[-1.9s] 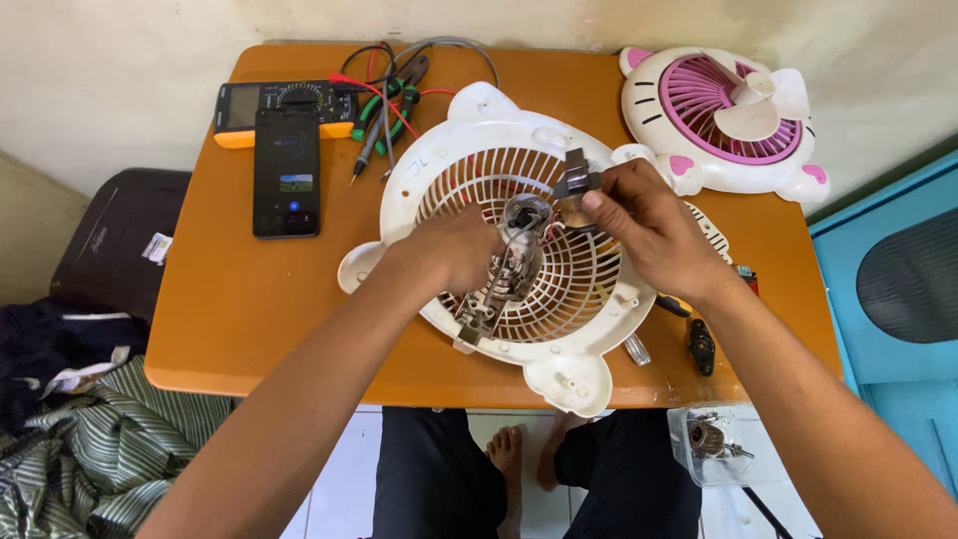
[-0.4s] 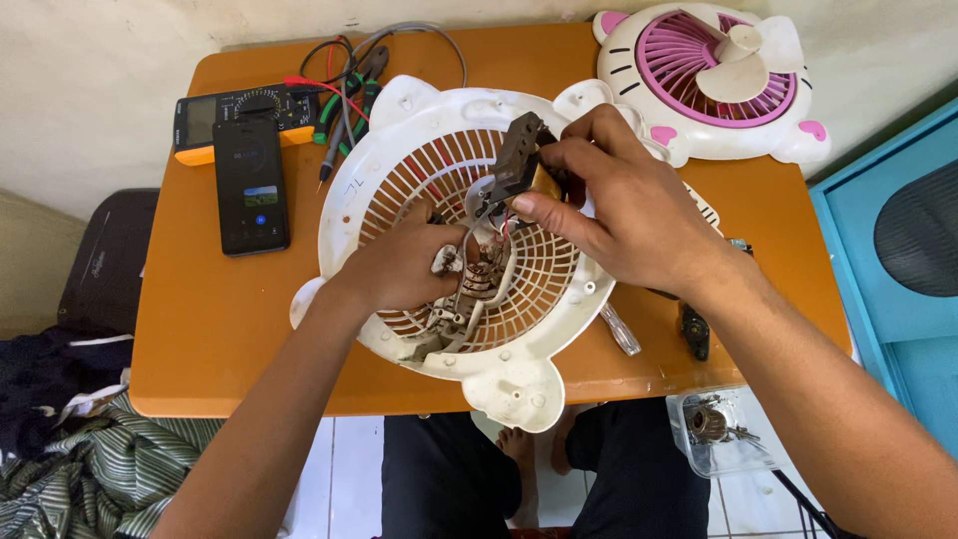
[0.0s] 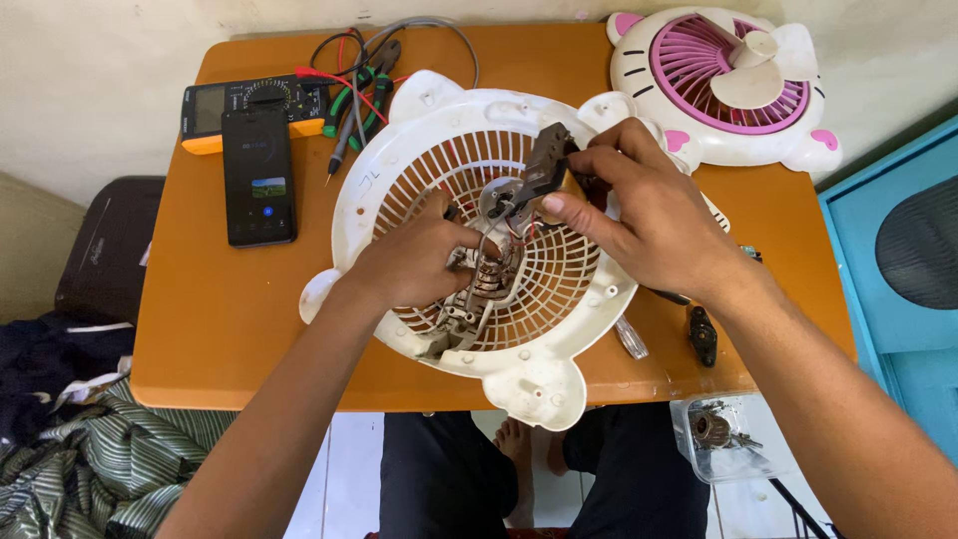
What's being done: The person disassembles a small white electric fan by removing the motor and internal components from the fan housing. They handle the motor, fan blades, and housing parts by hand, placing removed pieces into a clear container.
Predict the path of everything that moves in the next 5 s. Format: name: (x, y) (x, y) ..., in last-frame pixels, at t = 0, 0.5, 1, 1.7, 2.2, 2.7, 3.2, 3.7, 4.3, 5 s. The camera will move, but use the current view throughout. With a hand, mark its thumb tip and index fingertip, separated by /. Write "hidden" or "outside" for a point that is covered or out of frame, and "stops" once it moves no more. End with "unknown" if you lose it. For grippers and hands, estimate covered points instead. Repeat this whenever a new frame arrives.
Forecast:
dark metal fan motor with copper coil: (551, 171) (564, 181) (573, 189) (565, 205) (555, 214) stops
left hand: (462, 288)/(497, 257) (463, 231)/(493, 189) (478, 267)/(487, 222) (490, 249)/(526, 185) (482, 238)/(530, 187) (479, 241)/(519, 194) (474, 262)/(515, 188) (468, 239)/(518, 179) (462, 250)/(514, 197) (488, 239)/(513, 165)
right hand: (552, 212)/(574, 167) (570, 213)/(578, 188) (587, 212)/(588, 200) (579, 237)/(579, 208) (569, 253)/(575, 214) stops

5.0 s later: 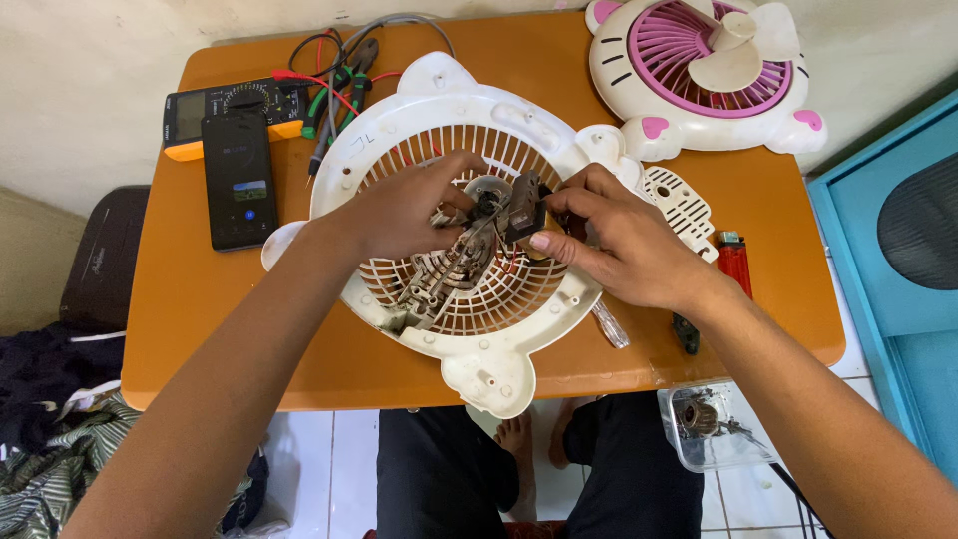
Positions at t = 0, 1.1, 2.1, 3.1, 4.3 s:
white round fan housing with grille: (461, 229) (462, 230) (464, 230) (471, 232) (483, 242)
dark metal fan motor with copper coil: (525, 213) (519, 213) (516, 214) (515, 219) (484, 228)
left hand: (463, 239)/(485, 164) (448, 257)/(488, 190) (456, 241)/(475, 196) (451, 259)/(504, 188) (361, 258)/(354, 208)
right hand: (535, 250)/(547, 211) (532, 253)/(545, 210) (528, 258)/(544, 215) (526, 262)/(541, 218) (496, 263)/(513, 216)

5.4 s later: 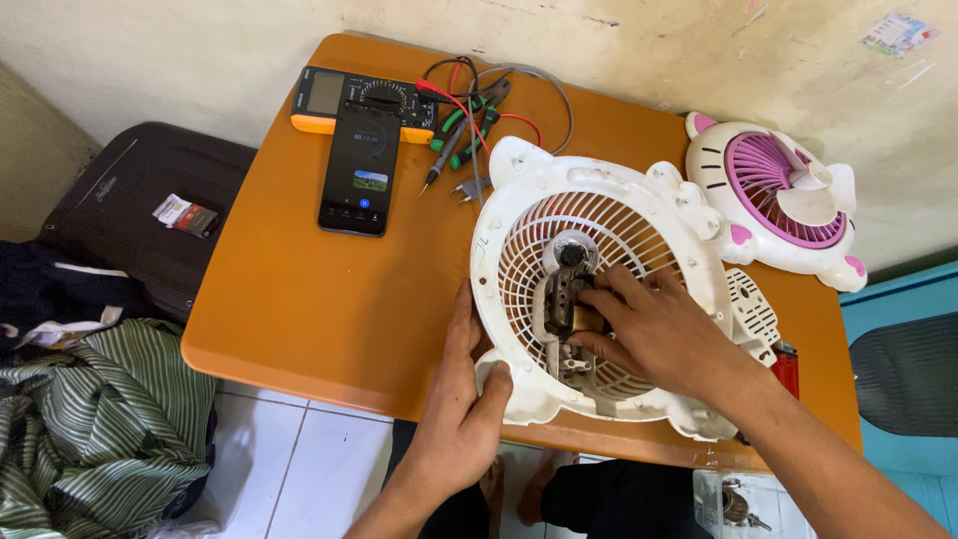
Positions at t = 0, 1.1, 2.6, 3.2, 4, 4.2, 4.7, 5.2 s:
white round fan housing with grille: (596, 290) (634, 299) (614, 297) stops
dark metal fan motor with copper coil: (572, 302) (619, 282) (655, 253) (667, 254) (608, 305) (606, 310) (589, 326) (590, 321)
left hand: (503, 366)/(465, 283) (589, 234)/(608, 206) (596, 251)/(591, 221) (599, 279)/(596, 288) (553, 281)/(551, 282) (557, 280)/(572, 266) (573, 269)/(592, 266) (560, 305)/(580, 280)
right hand: (580, 347)/(586, 298) (616, 315)/(634, 279) (663, 269)/(657, 270) (661, 287)/(666, 252) (606, 354)/(614, 302) (599, 354)/(607, 303) (590, 370)/(588, 315) (581, 362)/(597, 310)

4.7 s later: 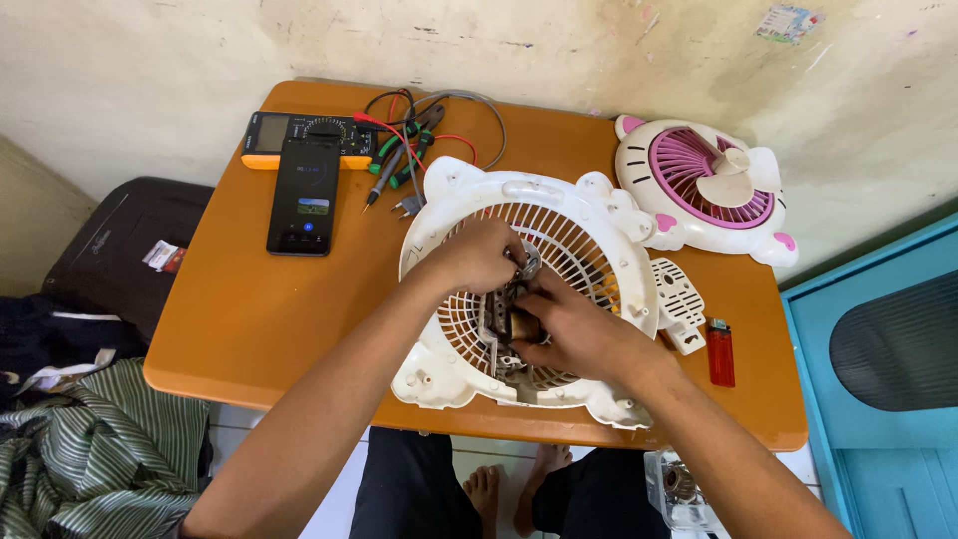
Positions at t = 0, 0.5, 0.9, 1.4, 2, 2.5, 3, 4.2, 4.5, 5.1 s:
left hand: (505, 265)/(523, 261) (495, 300)/(513, 275) (487, 335)/(517, 283) (484, 331)/(521, 278) (489, 308)/(509, 274) (488, 316)/(507, 272) (494, 324)/(510, 278) (498, 315)/(505, 280) (498, 314)/(505, 278) (500, 313)/(503, 269)
right hand: (518, 355)/(514, 305) (505, 348)/(521, 299) (519, 355)/(522, 302) (531, 349)/(518, 302) (523, 357)/(517, 307) (516, 353)/(512, 304) (548, 332)/(533, 265) (548, 323)/(549, 279) (545, 318)/(550, 274) (550, 321)/(547, 283)

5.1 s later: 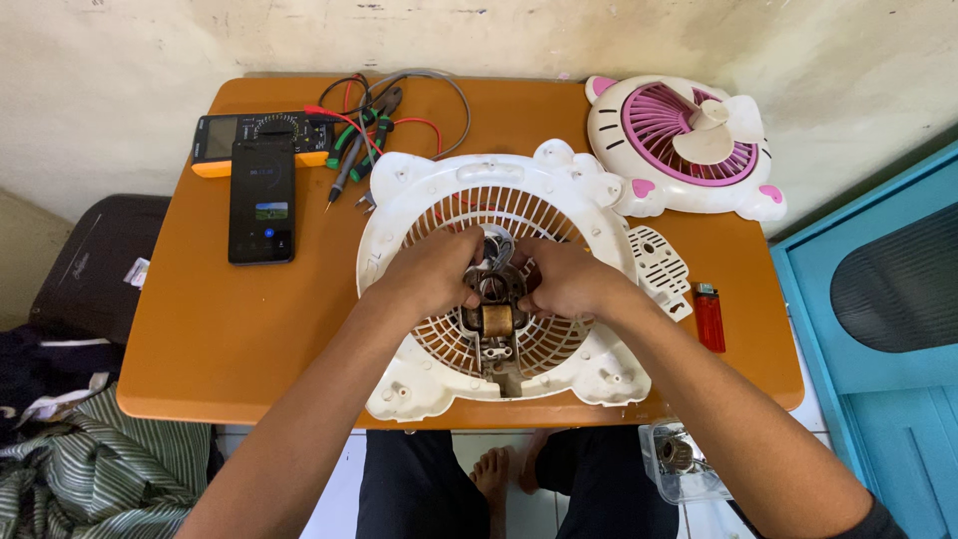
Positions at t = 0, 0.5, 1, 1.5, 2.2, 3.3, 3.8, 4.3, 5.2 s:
dark metal fan motor with copper coil: (495, 304) (492, 304) (489, 306) (484, 306) (480, 309) (492, 291) (485, 290) (488, 285) (498, 277)
left hand: (472, 305)/(471, 260) (480, 278)/(471, 239) (459, 255)/(468, 221) (462, 227)/(460, 217) (461, 229)/(460, 220) (458, 228)/(462, 215) (470, 238)/(495, 235) stops
right hand: (524, 308)/(519, 268) (523, 299)/(521, 275) (502, 349)/(492, 296) (504, 348)/(492, 297) (494, 348)/(485, 297) (506, 331)/(502, 281) (498, 335)/(494, 277) (500, 330)/(497, 274) (503, 325)/(508, 263)

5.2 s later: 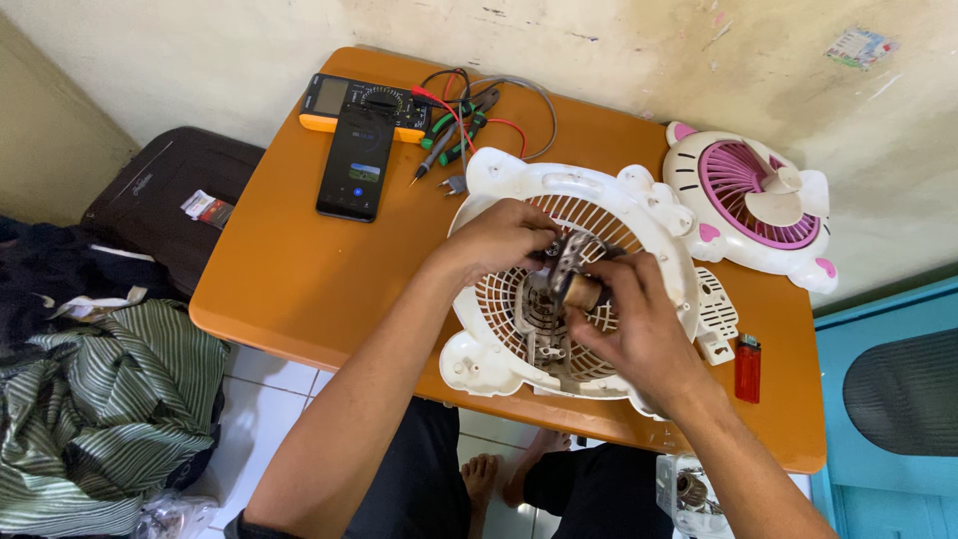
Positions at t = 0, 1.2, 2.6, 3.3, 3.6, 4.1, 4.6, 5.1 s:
dark metal fan motor with copper coil: (578, 275) (633, 245) (594, 280) (564, 306) stops
left hand: (553, 237)/(564, 235) (557, 257)/(550, 262) (575, 275)/(582, 254) (596, 226)/(578, 251) (596, 247)/(594, 264) (577, 279)/(581, 256) (574, 267)/(582, 249) (576, 272)/(581, 247)
right hand: (572, 322)/(592, 264) (614, 283)/(659, 248) (588, 328)/(614, 271) (570, 354)/(577, 300) (568, 347)/(572, 295) (568, 342)/(607, 286) (582, 319)/(590, 283) (588, 315)/(589, 282)

